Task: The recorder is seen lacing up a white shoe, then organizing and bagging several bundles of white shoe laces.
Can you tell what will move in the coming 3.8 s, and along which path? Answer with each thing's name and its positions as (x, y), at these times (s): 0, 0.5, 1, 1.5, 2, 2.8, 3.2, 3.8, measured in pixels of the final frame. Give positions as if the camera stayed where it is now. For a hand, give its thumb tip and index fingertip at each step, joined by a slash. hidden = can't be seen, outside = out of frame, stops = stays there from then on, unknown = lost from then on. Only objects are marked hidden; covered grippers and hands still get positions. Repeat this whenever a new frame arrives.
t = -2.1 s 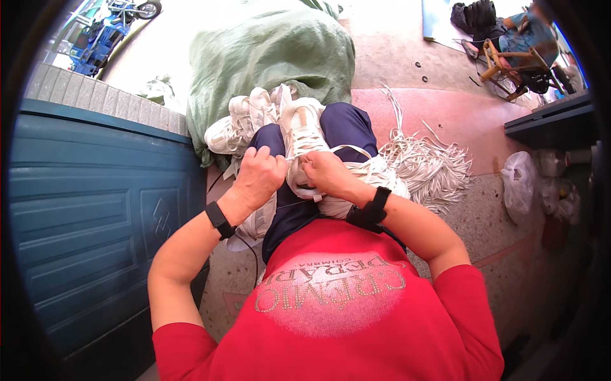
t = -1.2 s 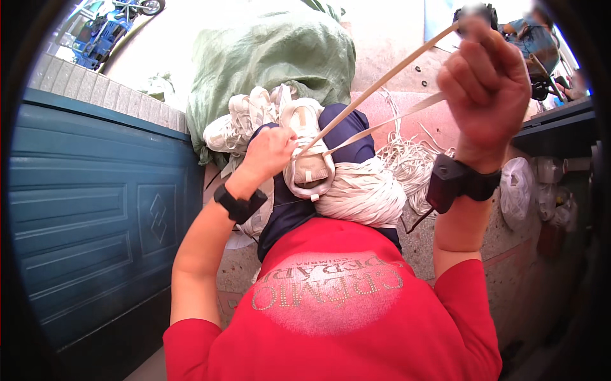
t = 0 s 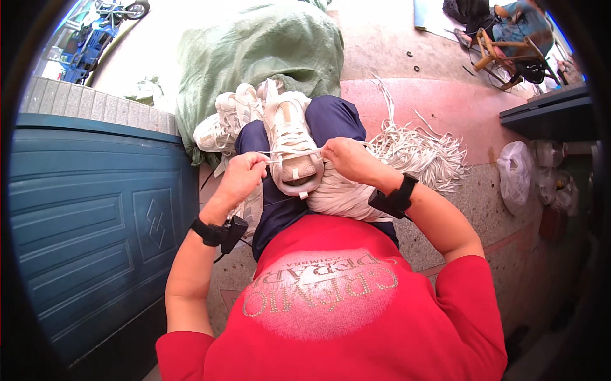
white sneaker upper: (293, 145) (291, 146) (292, 144) (290, 140) (291, 149) (300, 144) (310, 145) (305, 138)
white shoelace: (293, 152) (292, 150) (295, 146) (295, 142) (296, 126) (313, 144) stops
bunch of white sneaker uppers: (234, 114) (234, 114) (234, 114) (234, 114) (234, 114) (234, 114) (234, 114) (226, 126)
left hand: (264, 162)/(268, 165) (265, 163)/(264, 163) (282, 163)/(276, 163) (281, 171)/(280, 168) (285, 115)/(286, 116) (296, 198)/(274, 189) (284, 197)/(268, 192) (234, 189)/(229, 183)
right hand: (326, 153)/(331, 157) (321, 154)/(321, 152) (316, 155)/(324, 151) (319, 164)/(318, 161) (300, 114)/(301, 112) (330, 115)/(330, 111) (324, 121)/(323, 128) (328, 115)/(322, 128)

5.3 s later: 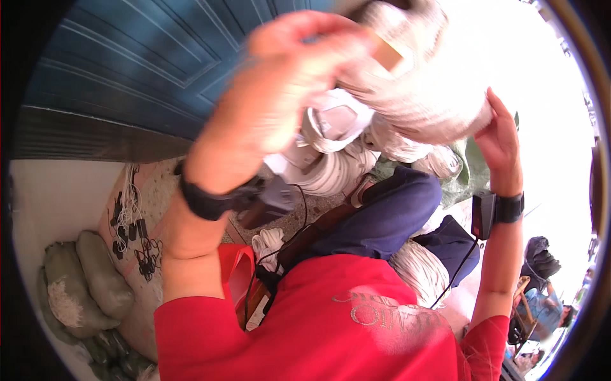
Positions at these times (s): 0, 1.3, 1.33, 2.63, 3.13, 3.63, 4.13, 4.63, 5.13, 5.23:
white sneaker upper: (415, 81) (162, 236) (162, 236) hidden hidden hidden hidden hidden hidden hidden
bunch of white sneaker uppers: (353, 143) (153, 263) (153, 263) hidden hidden hidden hidden hidden hidden hidden
clear plastic bag of white shoe uppers: hidden (436, 145) (436, 145) (419, 158) (425, 168) (414, 172) (415, 170) (438, 162) (427, 152) (417, 151)
left hand: (358, 40)/(359, 35) (102, 247)/(104, 246) (107, 236)/(110, 236) (404, 148)/(407, 145) (398, 143)/(400, 140) (395, 143)/(395, 141) (415, 161)/(398, 159) (439, 149)/(435, 157) (417, 126)/(410, 133) (401, 123)/(392, 128)
right hand: (488, 91)/(470, 86) (520, 193)/(517, 193) (520, 194)/(517, 194) (423, 162)/(432, 152) (451, 166)/(454, 174) (396, 164)/(397, 164) (446, 178)/(445, 178) (444, 187)/(444, 188) stops

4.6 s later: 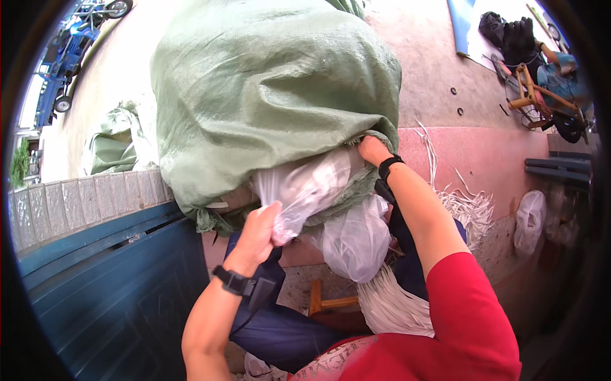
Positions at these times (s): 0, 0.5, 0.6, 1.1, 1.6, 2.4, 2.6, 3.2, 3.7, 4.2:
clear plastic bag of white shoe uppers: (305, 190) (285, 200) (283, 202) (282, 215) (254, 222) (250, 224) (267, 230) (261, 195) (272, 185) (271, 205)
left hand: (279, 205)/(290, 212) (231, 239)/(239, 250) (227, 243)/(230, 258) (214, 225)/(208, 230) (257, 234)/(260, 212) (234, 232)/(231, 223) (238, 239)/(235, 229) (221, 200)/(218, 188) (235, 171)/(208, 153) (200, 195)/(210, 192)
right hand: (360, 146)/(361, 143) (360, 147)/(362, 144) (362, 146)/(365, 143) (308, 172)/(314, 171) (221, 292)/(219, 263) (273, 224)/(269, 224) (278, 204)/(278, 213) (302, 215)/(299, 200) (299, 212)/(298, 208) (298, 195)/(294, 201)

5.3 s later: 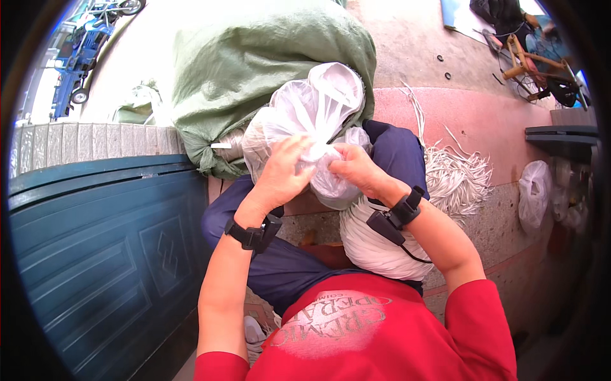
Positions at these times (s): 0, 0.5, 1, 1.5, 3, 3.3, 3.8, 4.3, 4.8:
clear plastic bag of white shoe uppers: (304, 124) (310, 121) (308, 119) (310, 118) (313, 116) (310, 116) (310, 117) (310, 116) (310, 122)
left hand: (307, 159)/(306, 137) (309, 130)/(306, 134) (298, 115)/(296, 125) (299, 114)/(300, 124) (315, 130)/(310, 130) (314, 135)/(309, 129) (309, 135)/(306, 130) (312, 139)/(307, 131) (314, 143)/(311, 142)
right hand: (331, 168)/(319, 159) (350, 125)/(345, 116) (347, 108)/(350, 115) (348, 100)/(351, 93) (335, 132)/(326, 120) (336, 132)/(334, 128) (350, 141)/(352, 141) (321, 143)/(330, 136) (323, 162)/(330, 170)

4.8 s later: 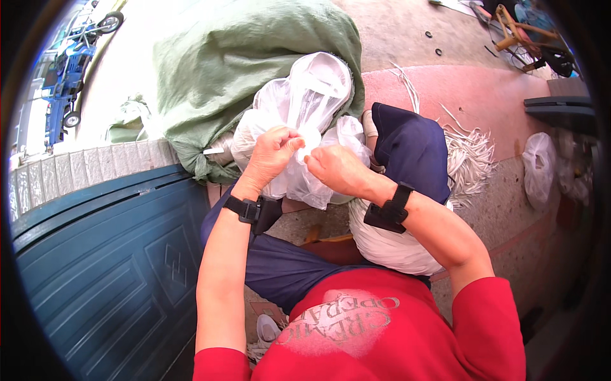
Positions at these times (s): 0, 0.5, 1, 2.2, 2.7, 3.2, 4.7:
left hand: (301, 141)/(298, 139) (303, 137)/(298, 139) (305, 134)/(303, 133) (305, 134)/(301, 134) (312, 146)/(313, 143) (312, 149)/(315, 142) (314, 154)/(312, 139)
right hand: (312, 160)/(321, 167) (325, 135)/(336, 131) (311, 132)/(322, 137) (332, 145)/(330, 138) (330, 148)/(326, 141) (334, 155)/(325, 148) (328, 152)/(325, 137)

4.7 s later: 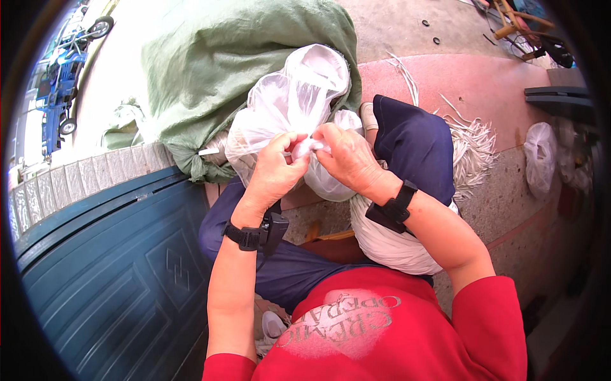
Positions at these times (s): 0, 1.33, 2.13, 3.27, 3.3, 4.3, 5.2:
clear plastic bag of white shoe uppers: (288, 114) (291, 114) (294, 114) (298, 122) (299, 122) (305, 118) (299, 118)
left hand: (309, 154)/(307, 138) (319, 164)/(309, 155) (301, 160)/(295, 143) (308, 165)/(304, 152) (310, 169)/(307, 155) (328, 163)/(326, 142) (337, 152)/(333, 134)
right hand: (324, 151)/(321, 135) (319, 142)/(323, 144) (317, 169)/(316, 162) (323, 183)/(329, 184) (324, 185)/(329, 186) (346, 130)/(343, 128) (316, 116)/(316, 118)

